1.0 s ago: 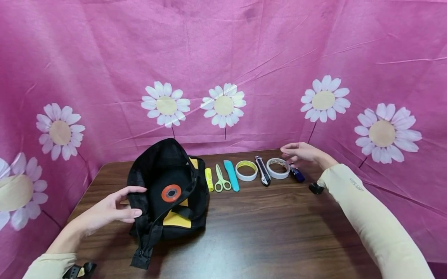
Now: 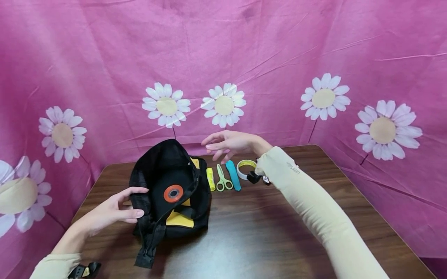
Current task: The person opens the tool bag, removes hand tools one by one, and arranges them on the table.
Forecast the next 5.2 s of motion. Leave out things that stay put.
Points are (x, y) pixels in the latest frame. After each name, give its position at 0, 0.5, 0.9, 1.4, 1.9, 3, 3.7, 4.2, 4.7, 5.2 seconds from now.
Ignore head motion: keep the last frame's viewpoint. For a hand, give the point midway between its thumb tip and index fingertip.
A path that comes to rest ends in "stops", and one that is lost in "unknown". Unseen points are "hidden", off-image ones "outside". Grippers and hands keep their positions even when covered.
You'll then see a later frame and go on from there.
right hand: (209, 147) (179, 152) (162, 161) (157, 176) (164, 181) (172, 194) (170, 198) stops

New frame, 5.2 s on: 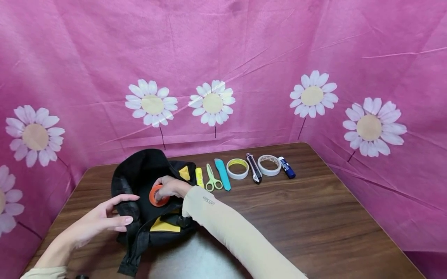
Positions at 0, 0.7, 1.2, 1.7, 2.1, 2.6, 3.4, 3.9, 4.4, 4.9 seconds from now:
orange tape roll: (159, 195) (152, 189) (197, 171) (248, 154) (278, 151) (295, 157) (298, 165) stops
right hand: (156, 200) (146, 195) (190, 172) (245, 152) (279, 148) (300, 153) (308, 159) stops

